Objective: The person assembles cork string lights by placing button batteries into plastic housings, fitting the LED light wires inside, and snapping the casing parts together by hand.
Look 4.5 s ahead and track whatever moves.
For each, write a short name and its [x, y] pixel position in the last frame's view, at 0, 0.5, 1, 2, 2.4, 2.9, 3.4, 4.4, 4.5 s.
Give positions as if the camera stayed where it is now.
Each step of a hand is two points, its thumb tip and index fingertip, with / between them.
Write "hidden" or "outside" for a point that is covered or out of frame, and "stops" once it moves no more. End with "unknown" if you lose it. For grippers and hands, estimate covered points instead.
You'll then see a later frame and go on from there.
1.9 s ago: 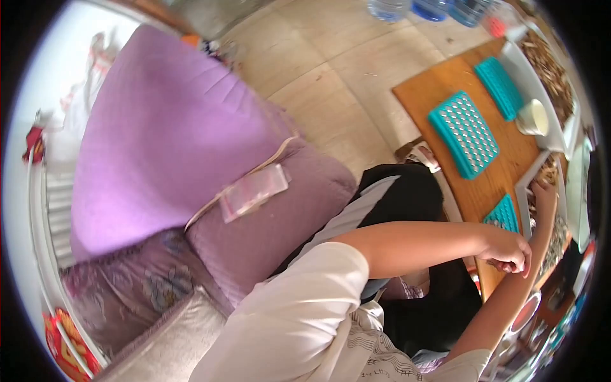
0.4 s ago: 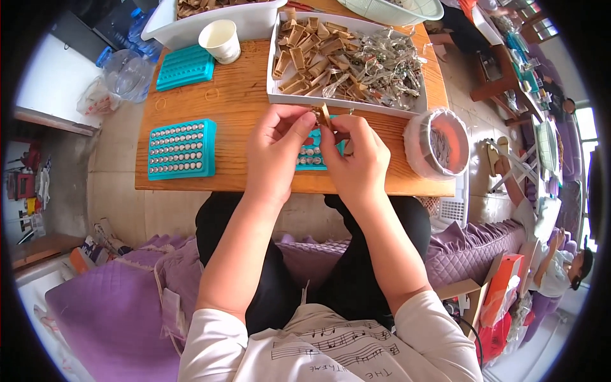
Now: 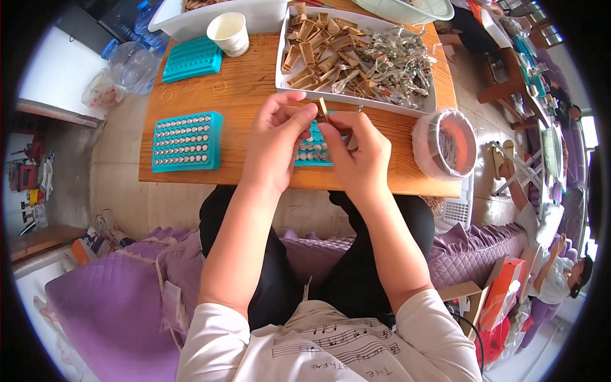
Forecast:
tan cork housing half (battery base): [322, 110] [321, 123] [329, 132] [322, 130] [326, 142] [318, 135] [290, 126] [311, 147] [311, 147]
tan cork housing half (cover): [352, 142] [357, 158] [357, 153] [358, 142] [369, 133] [374, 132] [380, 131] hidden hidden
LED wire bundle: hidden [326, 150] [326, 161] [323, 158] [316, 164] [313, 163] [288, 153] [305, 175] [306, 175]
left hand: [309, 106]/[307, 99] [313, 113]/[323, 107] [327, 120]/[335, 110] [315, 114]/[325, 112] [328, 132]/[332, 128] [315, 124]/[324, 122] [284, 116]/[293, 111] [305, 134]/[313, 134] [306, 133]/[313, 133]
right hand: [323, 129]/[333, 121] [334, 138]/[332, 120] [344, 139]/[336, 115] [331, 134]/[330, 111] [338, 130]/[340, 123] [335, 142]/[331, 134] [354, 121]/[350, 108] [325, 141]/[326, 134] [325, 141]/[326, 135]

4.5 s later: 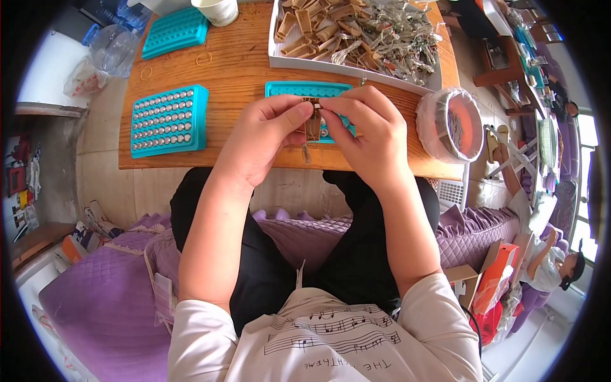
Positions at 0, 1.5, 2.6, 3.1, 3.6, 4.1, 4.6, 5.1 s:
tan cork housing half (battery base): [312, 121] [318, 124] [311, 121] [313, 126] [309, 129] [319, 135] [323, 130] [291, 98]
tan cork housing half (cover): hidden hidden hidden hidden hidden [368, 113] [373, 115] [342, 130]
LED wire bundle: [306, 153] [309, 153] [305, 154] [302, 153] [298, 151] [303, 161] [337, 162] [318, 149]
silver button battery: hidden hidden [340, 132] [322, 112] [317, 118] [322, 117] [327, 116] hidden
left hand: [307, 105]/[314, 106] [315, 112]/[322, 111] [307, 107]/[314, 106] [313, 113]/[320, 112] [313, 120]/[316, 113] [322, 136]/[323, 122] [319, 117]/[328, 112] [279, 85]/[288, 78]
right hand: [329, 115]/[331, 107] [337, 118]/[340, 110] [349, 127]/[348, 122] [334, 118]/[333, 108] [328, 124]/[327, 118] [335, 134]/[350, 120] [328, 145]/[346, 112] [307, 123]/[311, 128]

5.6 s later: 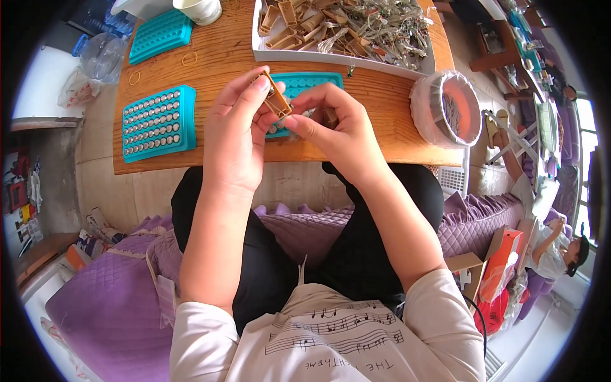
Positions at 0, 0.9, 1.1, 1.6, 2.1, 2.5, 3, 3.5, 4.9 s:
tan cork housing half (battery base): [274, 95] [288, 107] [293, 107] [294, 111] [303, 122] [315, 141] [303, 172] hidden hidden
tan cork housing half (cover): [327, 117] [303, 109] [299, 107] [301, 110] [305, 117] [319, 134] [305, 166] [291, 181] hidden
LED wire bundle: [284, 130] [288, 148] [292, 152] [283, 155] [297, 168] [283, 175] [260, 202] [248, 209] hidden
left hand: [259, 78]/[266, 69] [283, 91]/[290, 80] [281, 91]/[293, 80] [284, 97]/[293, 83] [279, 100]/[300, 92] [306, 126]/[314, 92] [362, 190]/[339, 125] [339, 162]/[331, 144] [253, 87]/[293, 118]
right hand: [293, 119]/[299, 112] [300, 142]/[307, 87] [298, 138]/[303, 88] [307, 138]/[305, 86] [309, 140]/[291, 99] [301, 150]/[306, 120] [286, 174]/[298, 159] [281, 178]/[284, 167] [287, 151]/[297, 147]

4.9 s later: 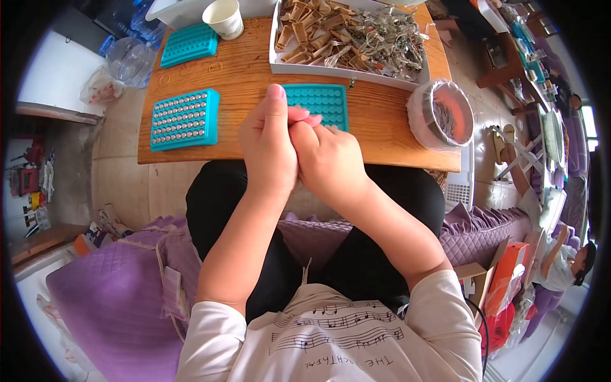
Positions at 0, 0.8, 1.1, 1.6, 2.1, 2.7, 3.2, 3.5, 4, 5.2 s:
tan cork housing half (battery base): hidden hidden hidden [358, 138] [372, 135] [382, 129] [379, 127] [376, 125] [366, 126] [354, 120]
tan cork housing half (cover): hidden hidden hidden [362, 137] [373, 134] [384, 128] [381, 126] [378, 123] [368, 125] [356, 119]
LED wire bundle: hidden hidden hidden hidden [371, 171] [384, 168] [381, 166] [378, 164] [368, 166] [357, 161]
small clear plastic insulating tab: hidden hidden hidden hidden [436, 104] [400, 108] [390, 110] [384, 108] [375, 111] [363, 106]
left hand: [267, 89]/[298, 116] [279, 98]/[316, 125] [304, 107]/[325, 93] [361, 121]/[375, 130] [370, 122]/[385, 123] [377, 119]/[396, 115] [379, 120]/[392, 116] [377, 117]/[390, 116] [367, 118]/[381, 121] [354, 112]/[369, 114]
right hand: [294, 148]/[302, 143] [290, 153]/[302, 142] [315, 137]/[320, 92] [431, 111]/[427, 101] [440, 113]/[437, 98] [413, 117]/[410, 106] [405, 119]/[402, 108] [397, 117]/[395, 106] [386, 118]/[387, 109] [371, 111]/[375, 103]

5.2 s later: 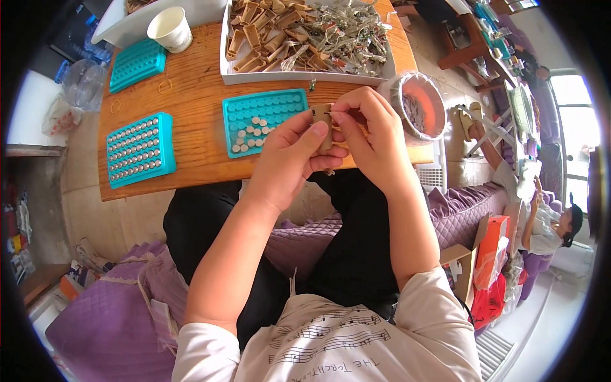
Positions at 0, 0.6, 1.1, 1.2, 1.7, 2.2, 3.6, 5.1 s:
tan cork housing half (battery base): [321, 128] [314, 129] [322, 138] [348, 148] hidden hidden hidden hidden
tan cork housing half (cover): [323, 126] [315, 127] [323, 136] [350, 146] hidden hidden hidden hidden
LED wire bundle: [328, 172] [323, 172] [318, 173] [340, 178] [451, 212] hidden hidden hidden
left hand: [320, 120]/[336, 118] [315, 124]/[329, 119] [309, 133]/[314, 114] [312, 128]/[319, 108] [265, 101]/[283, 91] [297, 132]/[304, 121] [236, 30]/[237, 28] [271, 42]/[262, 38]
right hand: [339, 117]/[343, 108] [329, 120]/[335, 114] [337, 145]/[328, 123] [355, 153]/[347, 131] [451, 221]/[459, 213] [438, 183]/[447, 177] [260, 299]/[263, 290] [254, 292]/[264, 287]

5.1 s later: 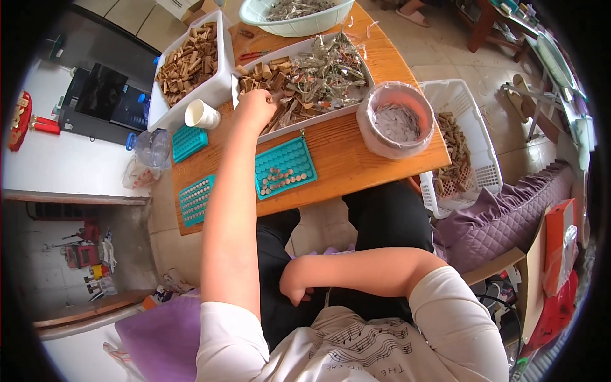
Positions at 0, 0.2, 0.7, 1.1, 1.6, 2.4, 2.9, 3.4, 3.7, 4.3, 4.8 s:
tan cork housing half: hidden [240, 95] [230, 151] hidden hidden [229, 154] [229, 154] [229, 154] [229, 154] [229, 154] [232, 150]
LED wire bundle: hidden hidden hidden hidden hidden outside [204, 58] [231, 173] [259, 180] [263, 177] [276, 179]
left hand: [276, 102]/[271, 99] [242, 99]/[237, 104] [237, 152]/[220, 145] [261, 82]/[252, 85] [284, 66]/[279, 65] outside [201, 63]/[206, 54] [223, 178]/[224, 160] [254, 178]/[250, 164] [259, 179]/[255, 157] [233, 156]/[226, 147]
right hand: [298, 304]/[310, 301] [300, 303]/[311, 300] [298, 304]/[310, 299] [299, 304]/[310, 298] [301, 300]/[311, 288] [298, 298]/[306, 285] [294, 287]/[300, 273] [293, 190]/[292, 183] [269, 183]/[251, 165] [274, 178]/[269, 163] [284, 171]/[283, 158]

